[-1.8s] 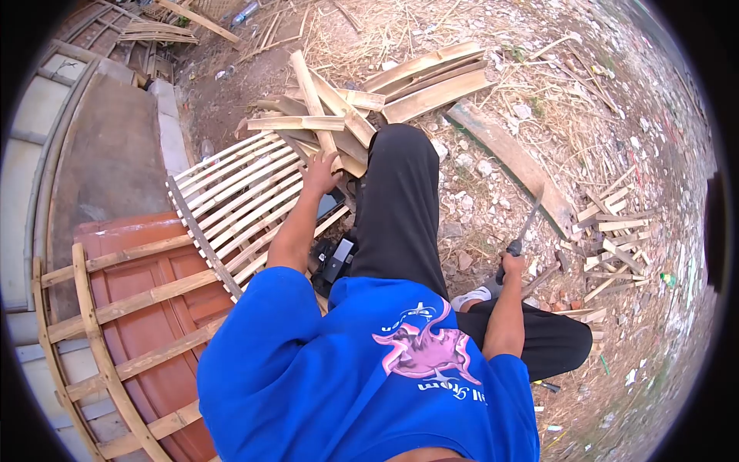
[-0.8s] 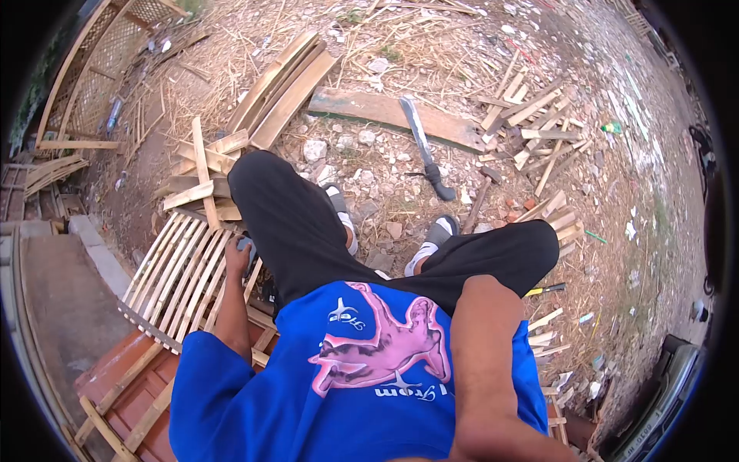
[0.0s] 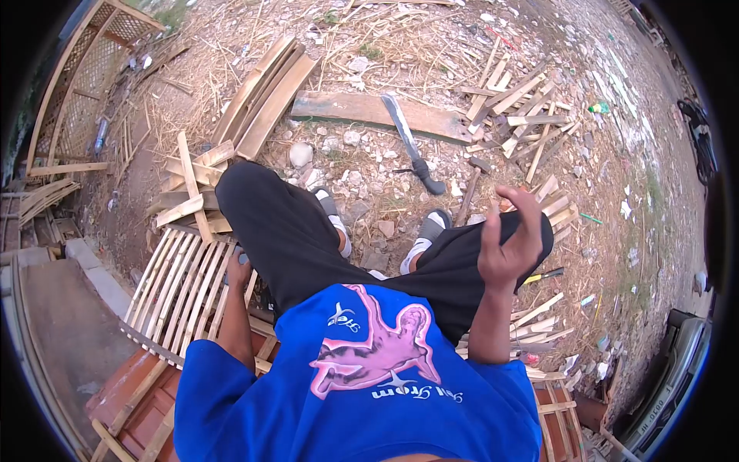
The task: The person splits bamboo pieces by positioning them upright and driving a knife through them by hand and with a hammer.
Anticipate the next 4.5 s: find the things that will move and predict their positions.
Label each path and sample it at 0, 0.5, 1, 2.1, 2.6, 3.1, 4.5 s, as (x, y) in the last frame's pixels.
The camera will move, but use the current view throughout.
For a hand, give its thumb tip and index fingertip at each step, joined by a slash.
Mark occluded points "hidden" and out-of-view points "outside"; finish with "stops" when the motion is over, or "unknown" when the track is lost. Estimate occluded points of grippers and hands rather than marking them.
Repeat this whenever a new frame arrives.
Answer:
machete with black handle: (410, 144) (410, 144) (410, 144) (410, 144) (408, 144) (408, 143) (424, 138)
wide half-round bamboo section: (277, 106) (277, 106) (276, 104) (289, 63) (328, 43) (373, 50) (374, 36)
left hand: (252, 255)/(245, 250) (242, 208)/(241, 204) (258, 156)/(256, 149) (288, 34)/(282, 37) outside outside outside
right hand: (487, 233)/(511, 204) (441, 218)/(444, 198) (444, 211)/(449, 197) (439, 206)/(444, 188) (439, 207)/(442, 187) (441, 203)/(444, 185) (444, 164)/(454, 157)

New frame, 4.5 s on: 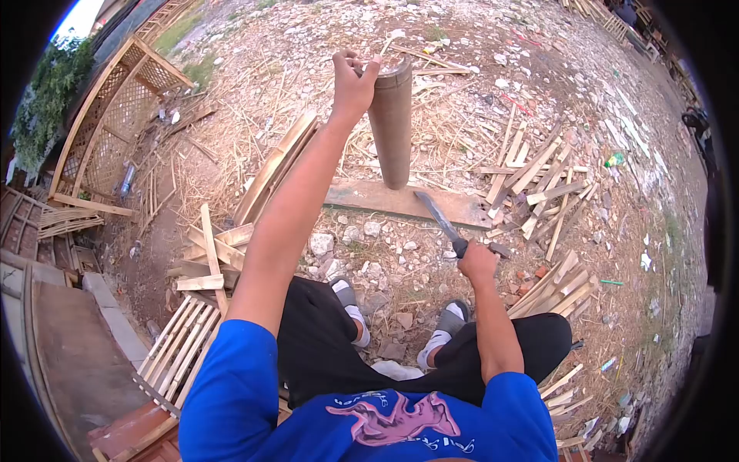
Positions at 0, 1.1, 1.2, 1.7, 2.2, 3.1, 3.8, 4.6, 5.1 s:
machete with black handle: (445, 223) (445, 127) (444, 130) (419, 133) (442, 126) (424, 131) (377, 102) (378, 112) (434, 121)
wide half-round bamboo section: (391, 125) (426, 151) (425, 152) (408, 154) (424, 145) (451, 170) (463, 178) (432, 178) (438, 201)
wooden-handled hammer: (500, 251) (500, 251) (500, 251) (500, 251) (500, 251) (500, 251) (497, 266) (511, 248) (566, 139)
left hand: (372, 61)/(359, 57) (417, 94)/(420, 100) (415, 95)/(419, 99) (387, 101)/(394, 103) (402, 75)/(408, 86) (426, 222)/(418, 200) (404, 190)/(394, 162) (360, 201)/(366, 176) (393, 224)/(396, 197)
right hand: (463, 261)/(473, 252) (436, 227)/(448, 210) (433, 228)/(444, 211) (407, 237)/(421, 218) (419, 247)/(438, 219) (390, 236)/(425, 206) (484, 304)/(496, 304) (507, 273)/(511, 276) (580, 226)/(574, 227)

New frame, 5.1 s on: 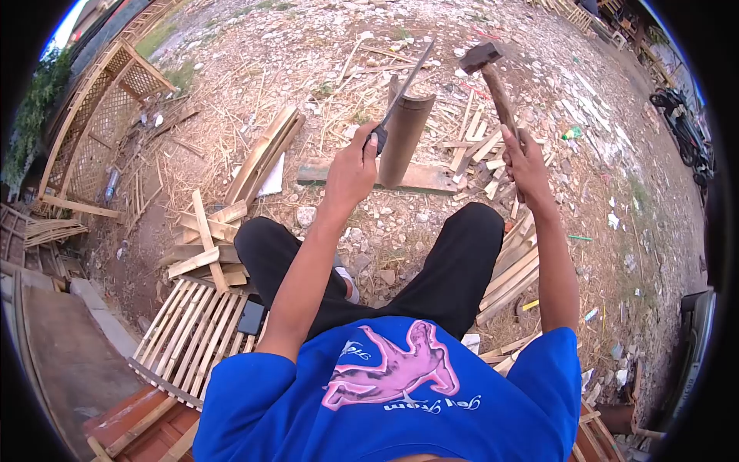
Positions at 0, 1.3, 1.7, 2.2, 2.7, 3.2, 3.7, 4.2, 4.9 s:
machete with black handle: (398, 98) (384, 104) (389, 109) (386, 117) (384, 121) (390, 122) (385, 127) (386, 129) (396, 139)
wide half-round bamboo section: (403, 139) (390, 137) (395, 140) (394, 142) (393, 138) (396, 139) (395, 137) (397, 134) (397, 120)
wooden-handled hammer: (497, 92) (477, 36) (432, 81) (436, 105) (436, 108) (511, 46) (470, 72) (451, 110) (481, 205)
left hand: (373, 141)/(373, 126) (357, 140)/(359, 127) (367, 140)/(369, 128) (365, 143)/(366, 133) (365, 148)/(367, 136) (366, 152)/(367, 142) (363, 154)/(365, 144) (366, 156)/(368, 146) (395, 163)/(388, 156)
right hand: (504, 133)/(505, 141) (490, 68)/(497, 84) (459, 112)/(473, 121) (456, 139)/(469, 144) (470, 126)/(475, 136) (506, 79)/(497, 94) (485, 104)/(493, 117) (456, 136)/(461, 147) (476, 220)/(486, 224)

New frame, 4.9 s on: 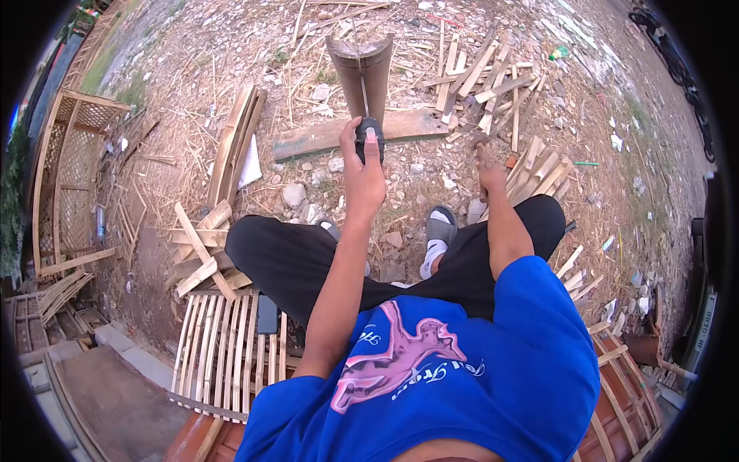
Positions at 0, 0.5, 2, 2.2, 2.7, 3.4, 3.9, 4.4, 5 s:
machete with black handle: (365, 102) (385, 112) (353, 96) (342, 93) (332, 96) (355, 105) (425, 24) (367, 84) (354, 94)
wide half-round bamboo section: (361, 79) (366, 98) (356, 78) (351, 78) (330, 88) (346, 99) (348, 45) (345, 77) (339, 85)
wooden-handled hammer: (479, 146) (482, 165) stops
left hand: (371, 133)/(361, 123) (381, 166)/(383, 147) (344, 53)/(331, 32) (332, 55)/(317, 36) (323, 57)/(308, 42) (350, 67)/(336, 45) (148, 19)/(158, 4) (280, 53)/(259, 34) (347, 52)/(332, 19)
right hand: (477, 163)/(488, 165) (391, 148)/(388, 146) (367, 134)/(373, 122) (360, 134)/(368, 119) (353, 135)/(360, 115) (369, 154)/(381, 129) (426, 97)/(440, 75) (383, 129)/(389, 113) (369, 139)/(371, 122)

